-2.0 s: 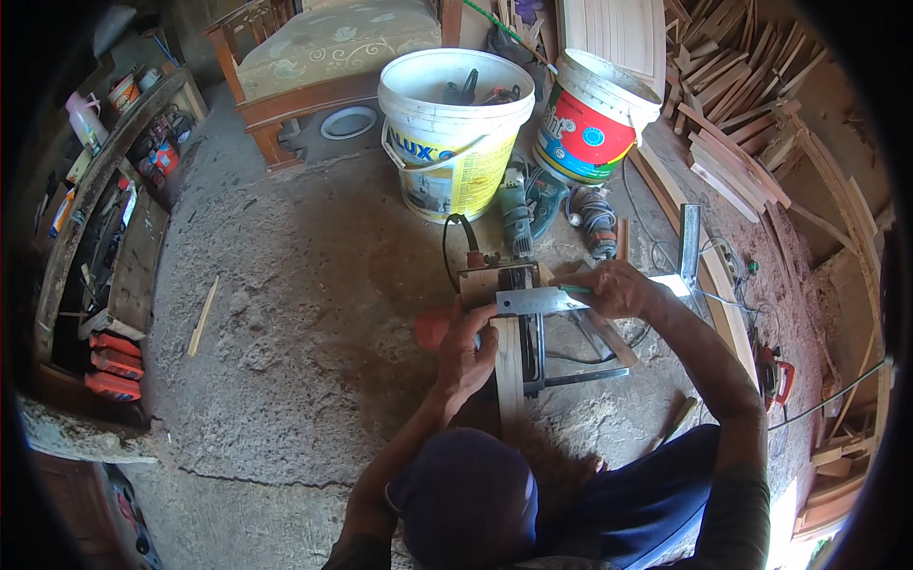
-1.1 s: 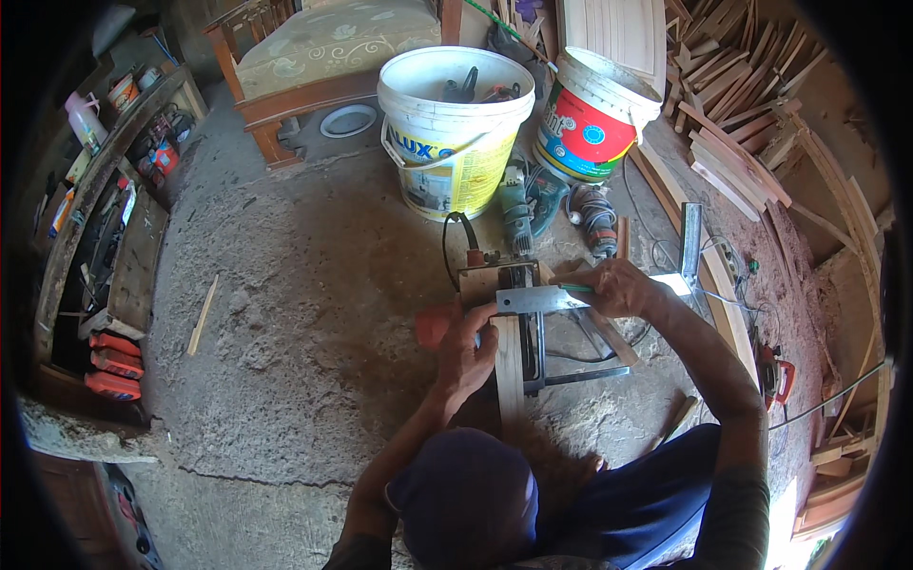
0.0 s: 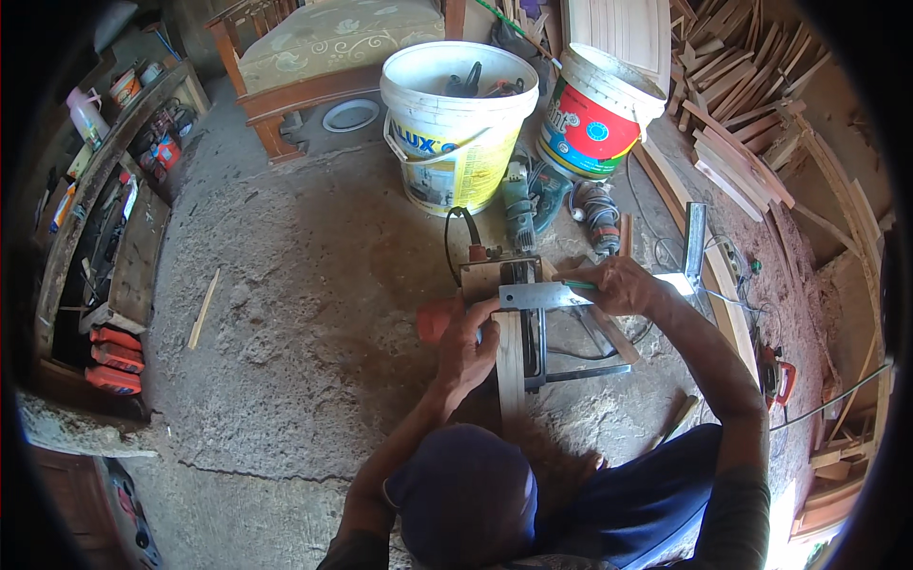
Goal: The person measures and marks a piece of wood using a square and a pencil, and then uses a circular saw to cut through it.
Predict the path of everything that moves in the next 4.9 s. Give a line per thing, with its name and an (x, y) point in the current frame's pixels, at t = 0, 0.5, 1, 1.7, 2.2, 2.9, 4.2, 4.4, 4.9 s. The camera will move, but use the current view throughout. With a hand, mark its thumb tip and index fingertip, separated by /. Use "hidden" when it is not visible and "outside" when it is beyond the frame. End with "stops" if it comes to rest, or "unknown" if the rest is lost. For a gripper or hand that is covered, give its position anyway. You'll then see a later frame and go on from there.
light wooden block: (509, 369) (507, 369) (508, 367) (538, 366) (528, 367) (571, 332) (635, 276) stops
steel try square: (609, 289) (610, 288) (620, 284) (629, 375) (617, 384) stops
green pencil: (579, 284) (582, 284) (594, 276) (637, 363) (621, 392) hidden (613, 403) stops
red circular saw: (494, 309) (494, 309) (494, 309) (501, 315) (492, 316) (515, 296) (495, 259) (494, 251) (482, 243)
left hand: (492, 323)/(498, 302) (493, 324)/(499, 301) (492, 326)/(494, 301) (480, 334)/(453, 294) (482, 333)/(468, 323) (495, 282)/(487, 285) (464, 222)/(470, 230) (461, 216)/(466, 224) (443, 212)/(449, 219)
right hand: (576, 293)/(562, 277) (577, 292)/(563, 277) (588, 279)/(574, 264) (628, 363)/(629, 352) (607, 387)/(613, 379) (580, 356)/(567, 341) (510, 312)/(500, 307) (510, 301)/(496, 302) (496, 285)/(484, 282)

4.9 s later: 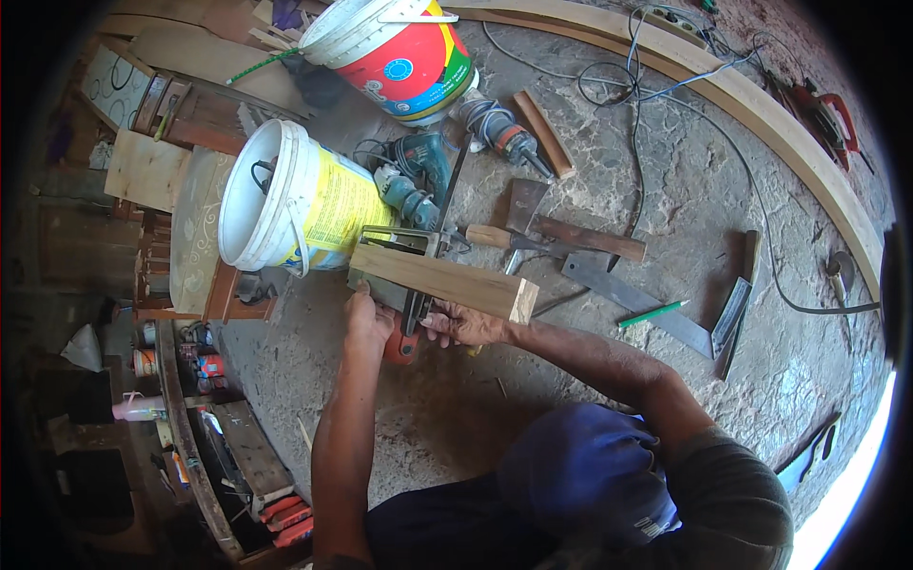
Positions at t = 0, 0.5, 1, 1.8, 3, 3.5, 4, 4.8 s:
light wooden block: (442, 279) (442, 279) (442, 279) (442, 279) (440, 381) (473, 369) (507, 357) (519, 347)
red circular saw: (399, 279) (399, 282) (401, 282) (394, 287) (451, 294) (457, 298) (465, 303) (470, 302)
left hand: (360, 279)/(372, 274) (360, 282)/(373, 275) (363, 281)/(379, 275) (360, 281)/(380, 275) (415, 284)/(421, 296) (494, 355)/(500, 351) (512, 344)/(524, 335) (520, 355)/(510, 331)
right hand: (423, 320)/(421, 316) (426, 323)/(421, 325) (447, 308)/(428, 315) (449, 307)/(428, 304) (439, 231)/(453, 238) (481, 248)/(465, 234) (463, 248)/(476, 251) (435, 230)/(465, 244)

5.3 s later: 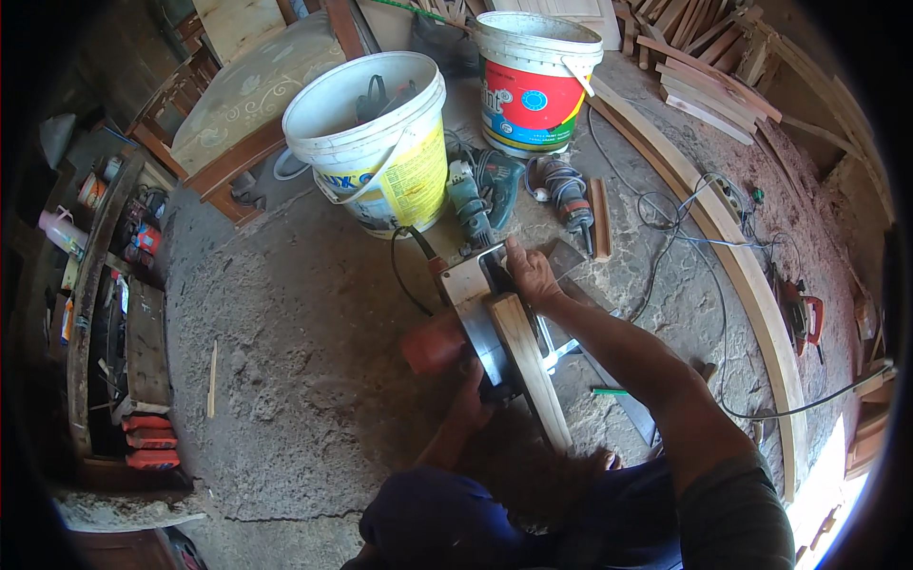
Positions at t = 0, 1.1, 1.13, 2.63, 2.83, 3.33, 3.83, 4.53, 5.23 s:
light wooden block: (531, 370) (529, 371) (529, 373) (507, 391) (510, 391) (502, 394) (458, 427) (407, 468) (249, 340)
red circular saw: (488, 315) (489, 317) (490, 317) (486, 321) (492, 319) (494, 318) (499, 320) (522, 312) (519, 324)
thin metal saw guide bar: (561, 352) (557, 352) (557, 353) (556, 356) (557, 356) (550, 357) (485, 403) (460, 419) (360, 237)
left hand: (478, 362)/(496, 356) (487, 351)/(493, 367) (487, 351)/(493, 367) (502, 373)/(496, 352) (515, 380)/(496, 348) (500, 381)/(478, 347) (459, 412)/(420, 385) (402, 457)/(362, 430) (299, 331)/(248, 285)
right hand: (509, 241)/(512, 267) (573, 346)/(579, 340) (576, 345)/(582, 341) (561, 352)/(579, 345) (560, 346)/(555, 338) (513, 304)/(509, 291) (518, 303)/(515, 287) (519, 287)/(519, 274) (592, 365)/(587, 355)

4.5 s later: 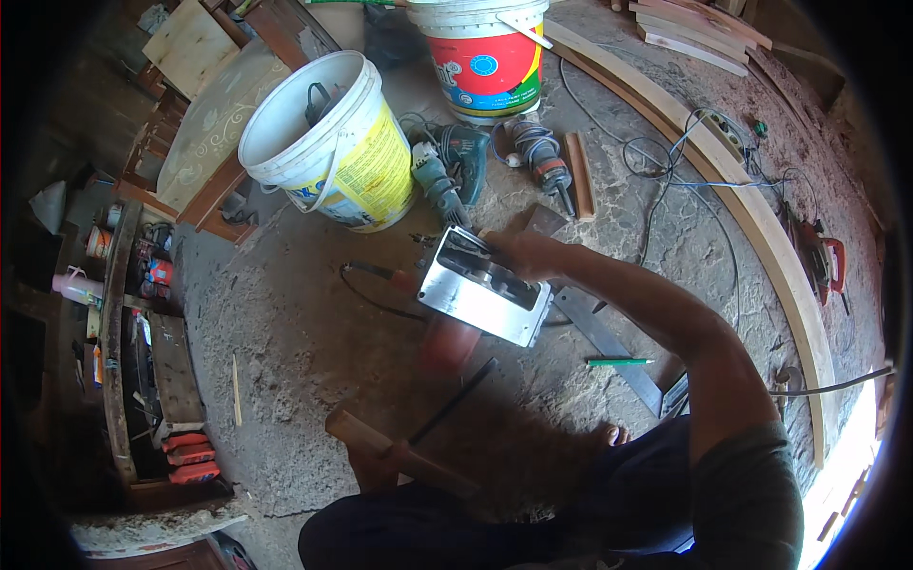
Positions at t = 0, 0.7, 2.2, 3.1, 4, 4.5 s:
light wooden block: (401, 455) (225, 349) (308, 295) (339, 290) (341, 291) (347, 289)
green pencil: (619, 362) (619, 362) (265, 76) (287, 72) (300, 64) (308, 64)
red circular saw: (478, 295) (463, 317) stops
thin metal saw guide bar: (454, 402) (278, 263) (387, 245) (417, 242) stops
left hand: (399, 444)/(361, 421) (247, 352)/(204, 322) (177, 224)/(277, 189) (202, 204)/(316, 181) (200, 199)/(319, 184) (207, 196)/(320, 177)
right hand: (490, 263)/(491, 250) (586, 334)/(580, 323) (227, 126)/(233, 125) (254, 116)/(263, 121) (265, 115)/(271, 115) (270, 115)/(278, 113)

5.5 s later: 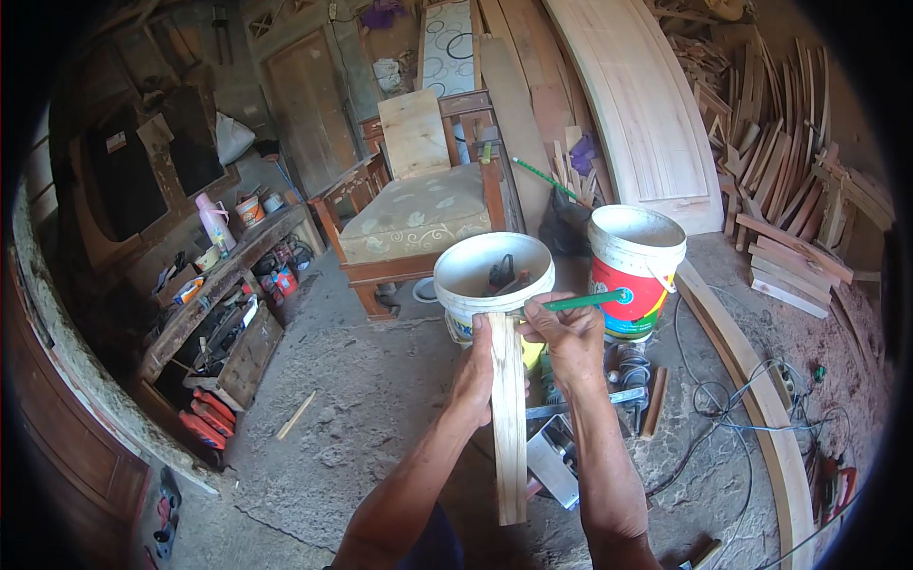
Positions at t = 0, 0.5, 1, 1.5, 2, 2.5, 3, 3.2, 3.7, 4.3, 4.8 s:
light wooden block: (509, 416) (506, 414) (511, 415) (497, 418) (478, 418) (445, 419) (424, 422) (416, 421) (472, 417) (520, 450) (516, 450)
green pencil: (568, 304) (564, 306) (571, 301) (553, 309) (528, 318) (501, 391) (520, 465) (517, 528) (605, 387) (588, 359) (573, 359)
thin metal saw guide bar: (553, 409) (551, 407) (556, 409) (541, 409) (519, 404) (492, 394) (470, 386) (459, 382) (518, 403) (562, 445) (559, 445)
left hand: (469, 317)/(519, 350) (466, 312)/(517, 342) (475, 314)/(520, 348) (459, 311)/(506, 344) (429, 306)/(480, 335) (385, 317)/(432, 346) (353, 328)/(405, 353) (339, 329)/(391, 352) (405, 317)/(474, 342) (474, 356)/(531, 384) (472, 356)/(527, 382)
right hand: (529, 305)/(530, 304) (525, 308)/(526, 308) (532, 300)/(530, 298) (517, 312)/(515, 312) (489, 325)/(488, 324) (465, 403)/(464, 402) (482, 487)/(483, 486) (499, 548)/(497, 547) (570, 385)/(564, 378) (559, 357)/(555, 353) (555, 352)/(550, 346)

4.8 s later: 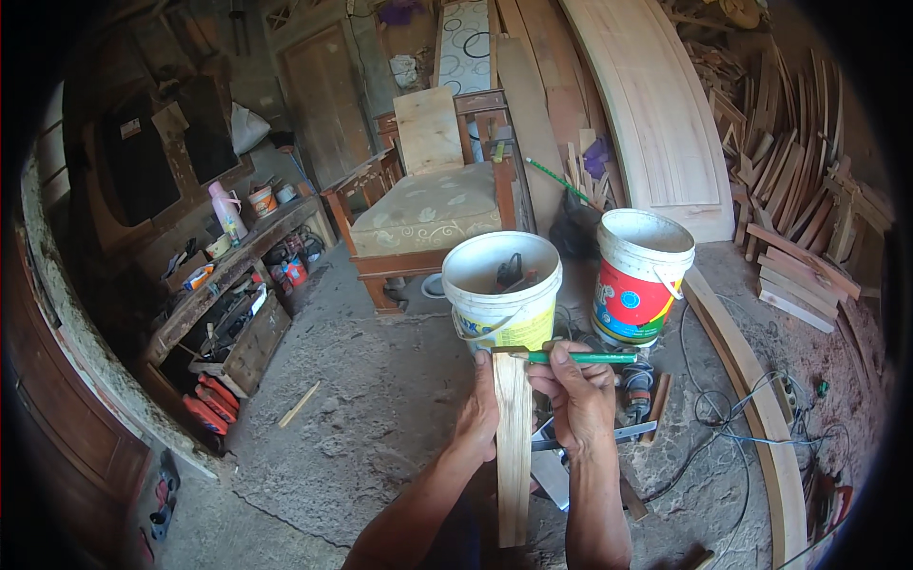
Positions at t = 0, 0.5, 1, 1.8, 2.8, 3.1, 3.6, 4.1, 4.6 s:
light wooden block: (514, 446) (517, 446) (511, 446) (495, 446) (489, 445) (484, 445) (470, 443) (456, 444) (453, 446)
green pencil: (573, 358) (570, 350) (558, 340) (533, 338) (523, 343) (516, 358) (509, 394) (504, 432) (514, 457)
thin metal saw guide bar: (556, 443) (557, 443) (550, 440) (536, 436) (528, 433) (519, 432) (512, 424) (505, 416) (500, 414)
left hand: (474, 350)/(528, 379) (474, 349)/(532, 379) (466, 343)/(520, 375) (445, 346)/(505, 370) (436, 348)/(492, 368) (430, 349)/(480, 361) (407, 349)/(459, 369) (390, 356)/(442, 376) (385, 358)/(439, 378)
right hand: (556, 350)/(552, 344) (550, 348)/(548, 344) (536, 337)/(535, 333) (513, 336)/(511, 334) (499, 343)/(499, 342) (493, 358)/(493, 358) (484, 396)/(484, 398) (481, 436)/(481, 437) (493, 463)/(492, 465)

